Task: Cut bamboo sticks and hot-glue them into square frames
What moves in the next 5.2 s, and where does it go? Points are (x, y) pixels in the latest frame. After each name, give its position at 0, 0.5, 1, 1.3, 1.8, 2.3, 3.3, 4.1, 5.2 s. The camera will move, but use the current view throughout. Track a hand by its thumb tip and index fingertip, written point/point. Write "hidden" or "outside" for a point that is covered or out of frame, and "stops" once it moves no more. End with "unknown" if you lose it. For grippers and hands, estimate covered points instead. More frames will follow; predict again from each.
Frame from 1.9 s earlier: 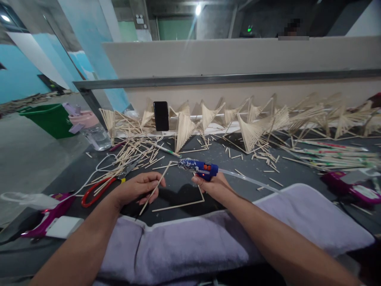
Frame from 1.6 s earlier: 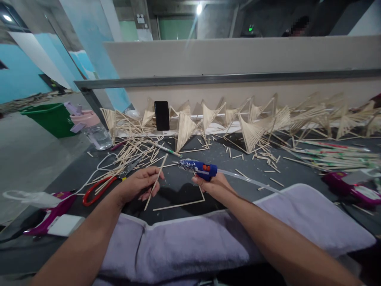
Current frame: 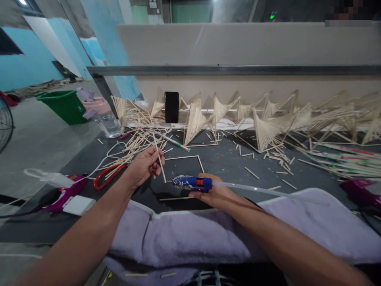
blue hot glue gun: (195, 184) (195, 183) (196, 181) (196, 181) (194, 181) (204, 167) (231, 160) (234, 164) (234, 164)
thin bamboo stick: (160, 158) (159, 158) (158, 158) (159, 159) (160, 160) (152, 159) (149, 180) (152, 181) (154, 180)
left hand: (161, 152)/(162, 155) (161, 152)/(160, 154) (160, 151)/(159, 156) (162, 152)/(160, 158) (163, 154)/(162, 158) (155, 152)/(155, 154) (159, 174)/(153, 176) (163, 175)/(156, 177) (164, 175)/(156, 180)
right hand: (190, 196)/(197, 189) (191, 196)/(199, 190) (192, 193)/(199, 187) (191, 193)/(199, 188) (191, 193)/(199, 188) (198, 177)/(202, 178) (228, 163)/(242, 168) (181, 167)/(177, 161) (174, 201)/(173, 198)

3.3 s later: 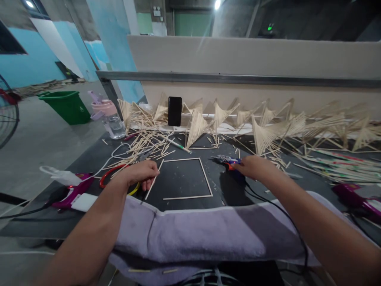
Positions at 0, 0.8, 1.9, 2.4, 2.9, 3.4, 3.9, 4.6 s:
thin bamboo stick: (154, 180) (157, 180) (158, 180) (162, 181) stops
left hand: (163, 174)/(157, 176) (167, 175)/(160, 177) (168, 176)/(160, 179) (171, 177)/(161, 183) (158, 192)/(154, 192) (165, 191)/(158, 189) (162, 195)/(157, 188) (162, 194)/(156, 187)
right hand: (229, 165)/(241, 170) (184, 168)/(180, 162) (177, 200)/(177, 197) (176, 201)/(176, 199) (176, 201)/(176, 198) (176, 200)/(176, 199) (176, 201)/(174, 200) (175, 201)/(175, 203)

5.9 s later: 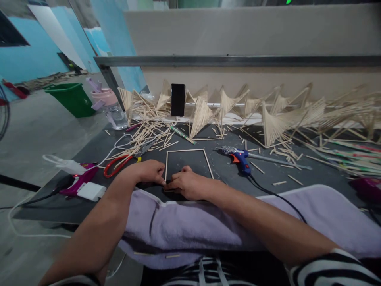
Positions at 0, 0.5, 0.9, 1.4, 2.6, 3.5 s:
left hand: (163, 184)/(159, 178) (166, 151)/(167, 150) (168, 151)/(170, 150) (169, 151)/(170, 151) (168, 179)/(178, 160) (167, 181)/(177, 159)
right hand: (176, 191)/(166, 193) (176, 191)/(165, 191) (177, 190)/(165, 191) (176, 191)/(166, 192) (175, 192)/(165, 192) (179, 175)/(171, 172)

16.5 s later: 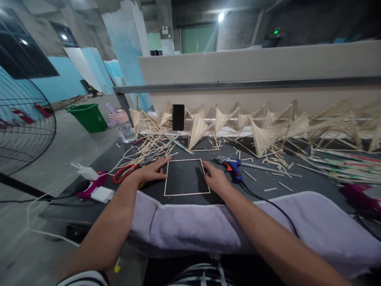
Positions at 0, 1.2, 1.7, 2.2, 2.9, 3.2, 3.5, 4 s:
left hand: (167, 178)/(172, 159) (166, 183)/(173, 159) (166, 183)/(174, 160) (166, 182)/(173, 158) (166, 183)/(174, 160) (166, 183)/(173, 159) (166, 183)/(173, 160) (164, 194)/(175, 163)
right hand: (208, 175)/(202, 162) (208, 176)/(202, 161) (207, 176)/(202, 162) (209, 175)/(203, 160) (208, 177)/(202, 161) (208, 177)/(202, 161) (207, 177)/(201, 161) (202, 187)/(195, 167)

